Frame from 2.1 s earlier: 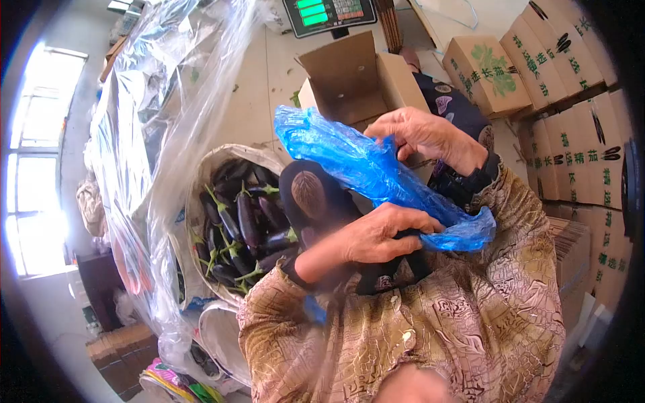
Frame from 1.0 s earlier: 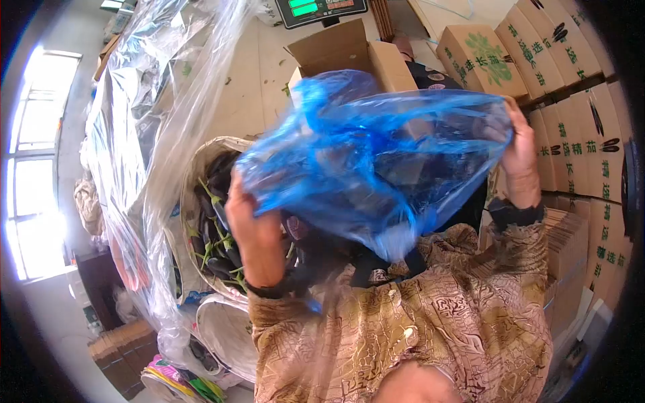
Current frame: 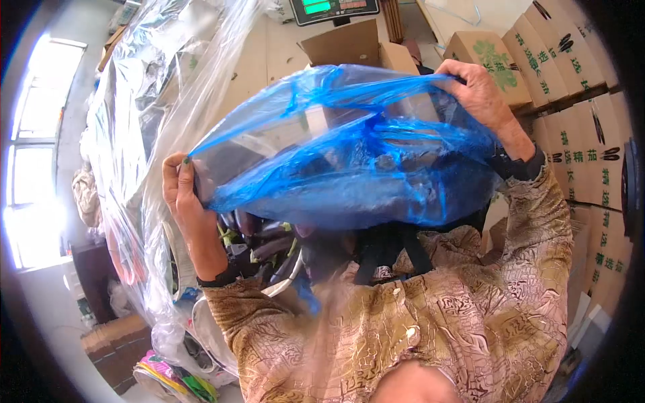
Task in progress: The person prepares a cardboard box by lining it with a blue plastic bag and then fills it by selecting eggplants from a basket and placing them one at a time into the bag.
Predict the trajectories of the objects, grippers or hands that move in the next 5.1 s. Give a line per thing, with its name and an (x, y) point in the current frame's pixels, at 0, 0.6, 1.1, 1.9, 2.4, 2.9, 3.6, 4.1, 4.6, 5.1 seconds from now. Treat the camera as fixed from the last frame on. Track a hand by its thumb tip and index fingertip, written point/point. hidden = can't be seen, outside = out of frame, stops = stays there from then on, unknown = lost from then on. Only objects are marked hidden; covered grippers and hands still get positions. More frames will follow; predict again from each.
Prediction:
blue plastic bag: (348, 151) (362, 113) (357, 86) (348, 78) (355, 77) (367, 130) (361, 108) (344, 95) (341, 95) (340, 90)
left hand: (186, 159)/(188, 158) (191, 80)/(194, 82) (236, 58)/(235, 60) (292, 99)/(292, 87) (320, 118)/(321, 108) (345, 240)/(347, 230) (301, 210)/(306, 191) (281, 111)/(276, 109) (279, 55)/(279, 57) (247, 51)/(240, 47)
right hand: (438, 79)/(436, 77) (453, 48)/(447, 49) (407, 10)/(413, 14) (414, 107)/(412, 92) (415, 126)/(414, 117) (461, 192)/(458, 187) (437, 202)/(435, 193) (343, 145)/(366, 123) (357, 166)/(359, 164) (365, 159)/(362, 159)

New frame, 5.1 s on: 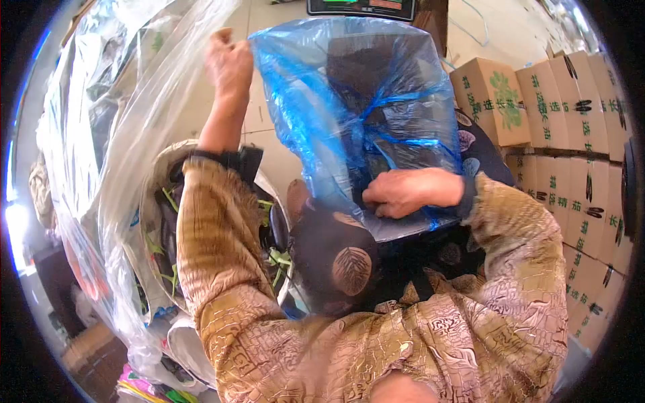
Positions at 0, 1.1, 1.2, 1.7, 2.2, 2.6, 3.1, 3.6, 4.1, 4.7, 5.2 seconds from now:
blue plastic bag: (368, 119) (405, 121) (401, 119) (389, 112) (391, 111) (379, 120) (382, 127) (383, 124) (383, 124) (387, 121) (376, 119)
left hand: (241, 39)/(231, 31) (397, 3)/outside (396, 5)/outside (430, 181)/(438, 153) (409, 163)/(422, 150) (367, 124)/(367, 121) (369, 95)/(363, 92) (369, 135)/(363, 134) (387, 99)/(375, 90) (391, 69)/(378, 67) (346, 120)/(322, 79)
right hand: (386, 207)/(378, 204) (480, 132)/(476, 123) (480, 120)/(479, 109) (437, 72)/(437, 71) (461, 40)/(465, 36) (410, 150)/(403, 140) (411, 189)/(407, 184) (400, 126)/(397, 118) (397, 164)/(392, 150) (395, 182)/(397, 179) (366, 155)/(363, 151)

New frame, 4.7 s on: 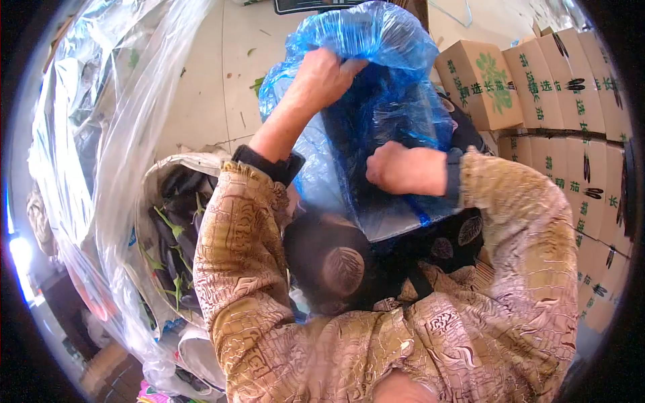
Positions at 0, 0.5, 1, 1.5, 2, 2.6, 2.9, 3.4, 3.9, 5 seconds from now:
blue plastic bag: (368, 119) (357, 116) (363, 126) (340, 128) (347, 116) (359, 124) (345, 118) stops
open cardboard box: (373, 129) (360, 126) (373, 132) (350, 120) stops
long purple eggplant: hidden (208, 244) (208, 244) (208, 244) (204, 235) (211, 241) (240, 202) (420, 173) hidden hidden
dark eggplant with long stem: hidden hidden (187, 249) (187, 249) (187, 249) (187, 249) (187, 249) (187, 249) (187, 249) (215, 256)
left hand: (365, 64)/(352, 63) (323, 123)/(293, 84) (324, 135)/(269, 110) (279, 210)/(276, 200) (221, 249)/(194, 244) (205, 259)/(205, 232) (190, 223)/(243, 179) (206, 196)/(220, 176) (201, 277)/(202, 270) (203, 250)/(185, 241)
right hand: (382, 181)/(383, 177) (352, 152)/(349, 148) (346, 115)/(340, 111) (356, 145)/(358, 144) (368, 183)/(364, 178) (372, 160)/(363, 152) (310, 149)/(277, 127) (377, 128)/(378, 152) (335, 123)/(335, 114) (323, 145)/(326, 136)

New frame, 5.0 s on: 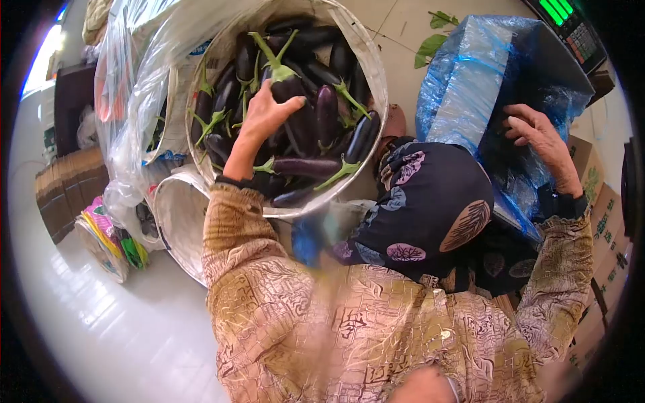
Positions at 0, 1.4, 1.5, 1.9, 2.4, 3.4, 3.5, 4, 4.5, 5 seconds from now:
dark purple eggplant: (342, 60) (341, 55) (347, 55) (373, 91) (350, 66) stops
plump dark eggplant: (310, 38) (310, 38) (310, 38) (310, 38) (308, 31) (252, 34) (263, 42) (287, 95) (287, 120) (287, 120)
glossy black eggplant: hidden (278, 83) (278, 83) (278, 83) (278, 83) (278, 83) (278, 83) (278, 83) (278, 77) (319, 60)
left hand: (299, 99)/(278, 79) (369, 72)/(361, 60) (361, 67)/(351, 54) (385, 96)/(384, 67) (340, 36)/(340, 21) (221, 38)/(224, 33) (230, 49)/(235, 42) (264, 108)/(272, 101) (283, 87)/(263, 70) (315, 66)/(317, 63)
right hand: (513, 118)/(505, 111) (493, 142)/(489, 136) (493, 142)/(487, 135) (487, 144)/(482, 135) (490, 147)/(483, 138) (503, 126)/(499, 120) (507, 122)/(502, 117) (503, 144)/(500, 136) (491, 141)/(491, 135) (486, 140)/(483, 132)

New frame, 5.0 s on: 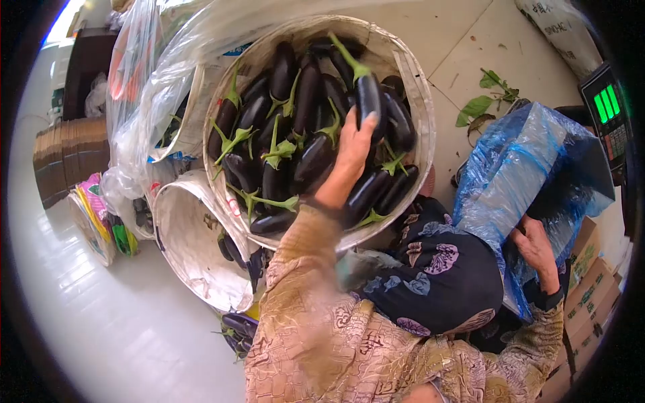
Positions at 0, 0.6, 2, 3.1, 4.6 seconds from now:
glossy black eggplant: (369, 103) (399, 83) stops
long purple eggplant: (305, 99) (314, 85) (550, 249) (559, 257) hidden
left hand: (367, 113)/(367, 106) (315, 116)/(296, 99) (401, 140)/(403, 130) (485, 81)/(477, 67) (327, 90)/(316, 92)
right hand: (514, 232)/(511, 220) (517, 234)/(515, 223) (551, 240)/(551, 225) (564, 248)/(563, 232) (509, 197)/(511, 185)

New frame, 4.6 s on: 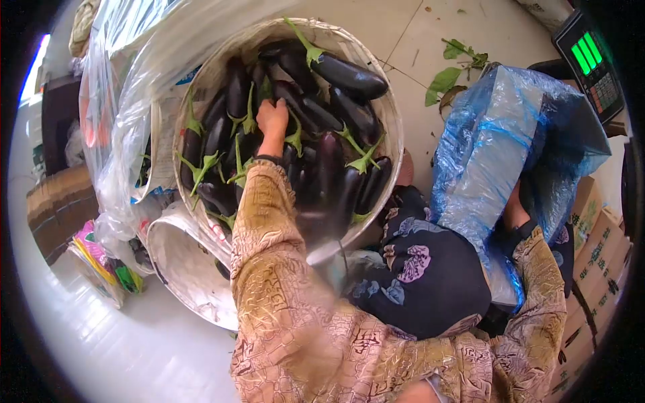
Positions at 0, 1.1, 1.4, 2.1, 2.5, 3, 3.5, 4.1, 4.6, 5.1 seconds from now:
long purple eggplant: hidden (514, 173) (508, 169) (502, 162) (502, 162) (502, 162) (502, 162) hidden hidden hidden
slender dark eggplant: (297, 69) (285, 114) (281, 113) hidden hidden hidden hidden hidden hidden hidden
thick purple eggplant: (294, 104) (294, 104) (294, 104) (294, 104) (294, 104) (294, 104) (294, 104) (294, 104) (284, 96) (269, 66)
left hand: (282, 97)/(273, 101) (281, 95)/(257, 88) (270, 102)/(247, 90) (511, 134)/(503, 123) (499, 121)/(502, 111) (505, 130)/(499, 125) (581, 177)/(594, 165) (255, 143)/(255, 137) (291, 93)/(271, 105) (233, 74)/(203, 49)
right hand: (495, 169)/(496, 156) (491, 167)/(511, 149) (487, 160)/(507, 146) (497, 155)/(507, 140) (488, 156)/(511, 140) (477, 153)/(489, 131) (485, 154)/(483, 145) (506, 160)/(505, 140) (502, 174)/(500, 157) (504, 183)/(500, 165)

